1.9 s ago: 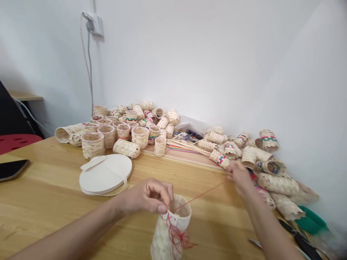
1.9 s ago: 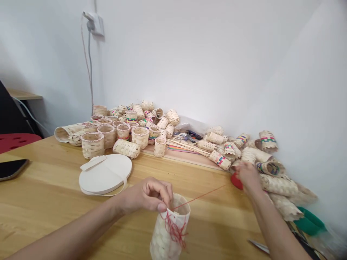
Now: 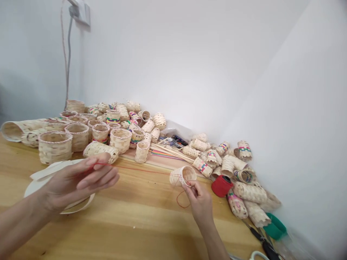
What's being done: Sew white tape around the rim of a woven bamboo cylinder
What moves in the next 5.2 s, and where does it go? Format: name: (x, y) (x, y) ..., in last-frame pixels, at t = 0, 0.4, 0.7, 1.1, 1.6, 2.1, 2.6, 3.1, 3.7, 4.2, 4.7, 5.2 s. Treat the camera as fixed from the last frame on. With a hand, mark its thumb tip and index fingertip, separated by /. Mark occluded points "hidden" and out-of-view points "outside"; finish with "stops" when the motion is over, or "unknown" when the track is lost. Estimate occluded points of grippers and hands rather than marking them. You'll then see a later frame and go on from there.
woven bamboo cylinder with white tape rim: (183, 178) (159, 197) (132, 240) outside (123, 253) (123, 249) outside (129, 245) (139, 205) (139, 206) (139, 211) (140, 218)
needle with red thread: (149, 171) (139, 211) (139, 239) (154, 236) (183, 201) (142, 230) (185, 200) (188, 199) (167, 194) (174, 192) (175, 193) (177, 194)
right hand: (184, 185)/(184, 189) (167, 206)/(170, 209) (146, 241)/(153, 235) (150, 221)/(154, 227) (202, 182)/(201, 187) (143, 216)/(151, 223) (196, 182)/(197, 186) (199, 180)/(199, 181) (158, 215)/(149, 222) (156, 216)/(144, 226) (153, 220)/(144, 231) (152, 223)/(147, 239)

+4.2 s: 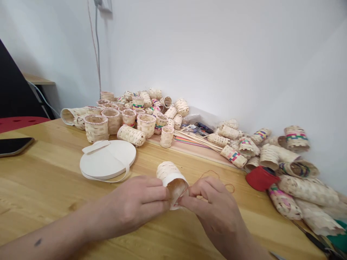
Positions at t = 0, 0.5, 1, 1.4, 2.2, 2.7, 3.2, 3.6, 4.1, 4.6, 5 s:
woven bamboo cylinder with white tape rim: (172, 183) (173, 189) (174, 195) (177, 203) (176, 200) (178, 201) (171, 191) (173, 188) (149, 159) (158, 165) (158, 164)
needle with red thread: (209, 176) (210, 177) (211, 178) (212, 180) (211, 183) (224, 189) (193, 180) (212, 187) (204, 199) (196, 211) (221, 214)
left hand: (167, 206)/(168, 215) (166, 208)/(163, 218) (168, 210)/(169, 223) (170, 222)/(170, 233) (171, 218)/(163, 230) (172, 216)/(171, 230) (170, 192)/(169, 198) (171, 190)/(170, 197) (149, 158)/(150, 162) (156, 166)/(156, 172) (157, 168)/(157, 174)
right hand: (192, 196)/(179, 204) (189, 200)/(179, 208) (188, 203)/(182, 217) (186, 207)/(185, 223) (182, 209)/(173, 222) (191, 205)/(182, 211) (188, 197)/(178, 195) (172, 225)/(161, 228) unknown

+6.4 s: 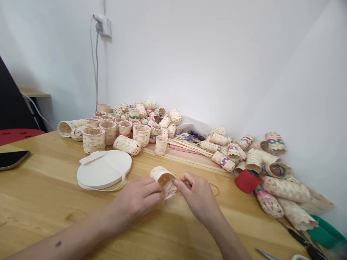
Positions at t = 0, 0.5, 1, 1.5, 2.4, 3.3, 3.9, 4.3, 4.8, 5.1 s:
woven bamboo cylinder with white tape rim: (164, 182) (164, 193) (159, 176) (138, 152) (162, 196) (159, 186) (157, 187) (157, 187) (157, 188) (155, 181)
needle with red thread: (213, 190) (186, 198) (207, 202) (170, 192) (207, 188) (209, 200) stops
left hand: (161, 196)/(163, 201) (160, 188)/(159, 194) (157, 183)/(160, 188) (140, 163)/(145, 164) (155, 183)/(157, 158) (159, 185)/(162, 173) (158, 183)/(158, 188) (156, 180)/(162, 181) (158, 185)/(161, 186) (157, 184)/(160, 186)
right hand: (177, 181)/(181, 191) (189, 166)/(186, 166) (164, 186)/(163, 190) (178, 197)/(176, 205) (169, 191)/(165, 197) (170, 184)/(165, 187) (169, 181)/(164, 183) (169, 183)/(163, 182) (168, 184)/(163, 185) (168, 186)/(161, 186)

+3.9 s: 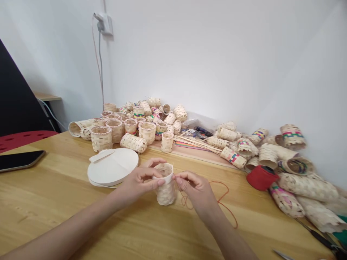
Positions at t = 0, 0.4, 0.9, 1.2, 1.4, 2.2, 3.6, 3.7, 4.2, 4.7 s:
woven bamboo cylinder with white tape rim: (165, 184) (165, 185) (165, 185) (162, 179) (161, 172) (161, 174) (166, 175) (168, 178) (170, 183) (174, 217)
needle with red thread: (221, 199) (221, 198) (222, 198) (221, 198) (221, 197) (219, 198) (220, 190) (222, 196) (220, 201) (200, 198)
left hand: (165, 181)/(165, 186) (163, 178)/(169, 178) (166, 182)/(169, 183) (164, 181)/(168, 184) (161, 181)/(168, 183) (161, 182)/(170, 187) (164, 183)/(171, 189) (166, 185)/(172, 192) (169, 193)/(173, 199) (170, 217)/(168, 220)
right hand: (177, 179)/(172, 180) (177, 181)/(171, 180) (176, 182)/(170, 183) (176, 183)/(169, 184) (176, 183)/(168, 184) (175, 183)/(169, 187) (181, 179)/(178, 174) (179, 182)/(174, 182) (177, 184)/(176, 193) (220, 159)/(219, 163)

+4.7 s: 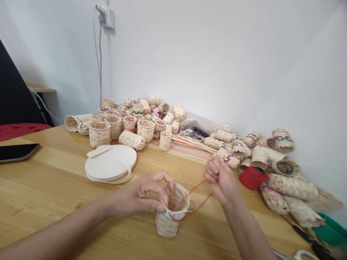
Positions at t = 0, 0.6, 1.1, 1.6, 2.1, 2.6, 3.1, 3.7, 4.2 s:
woven bamboo cylinder with white tape rim: (172, 210) (169, 211) (167, 202) (165, 207) (166, 211) (163, 210) (168, 192) (166, 192) (164, 181)
needle with red thread: (195, 195) (181, 207) (201, 174) (171, 203) (205, 186) (172, 199) (194, 186) (182, 185) (184, 183)
left hand: (168, 210)/(166, 213) (167, 203)/(166, 206) (160, 193)/(160, 199) (164, 196)/(160, 201) (164, 204)/(161, 206) (163, 199)/(162, 202) (164, 190)/(164, 194) (165, 187)/(170, 163) (164, 195)/(167, 167)
right hand: (216, 158)/(215, 162) (179, 185)/(175, 198) (222, 164)/(220, 173) (174, 188)/(171, 191) (220, 168)/(217, 173) (173, 191)/(177, 202) (191, 168)/(191, 176) (175, 190)/(175, 196) (185, 178)/(179, 187)

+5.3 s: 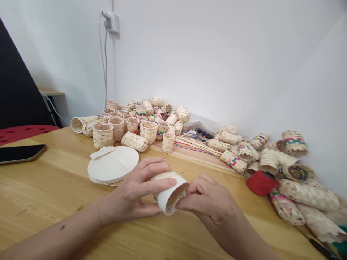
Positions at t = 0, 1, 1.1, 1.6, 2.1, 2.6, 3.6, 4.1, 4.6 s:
woven bamboo cylinder with white tape rim: (170, 191) (171, 194) (171, 194) (170, 196) (166, 192) (166, 198) (167, 199) (167, 201) (165, 203)
needle with red thread: (183, 194) (179, 203) (178, 203) (178, 205) (184, 205) (180, 202) (188, 207) (187, 209) (182, 207)
left hand: (166, 204)/(176, 185) (172, 205)/(180, 176) (171, 205)/(180, 177) (171, 202)/(180, 179) (170, 193)/(178, 174) (172, 197)/(182, 180) (171, 196)/(182, 180) (172, 198)/(184, 185) (171, 198)/(183, 185)
right hand: (185, 198)/(172, 208) (187, 194)/(178, 205) (186, 194)/(177, 204) (181, 194)/(176, 207) (182, 192)/(175, 197) (179, 195)/(171, 203) (183, 194)/(172, 201) (181, 193)/(175, 205) (176, 195)/(174, 209)

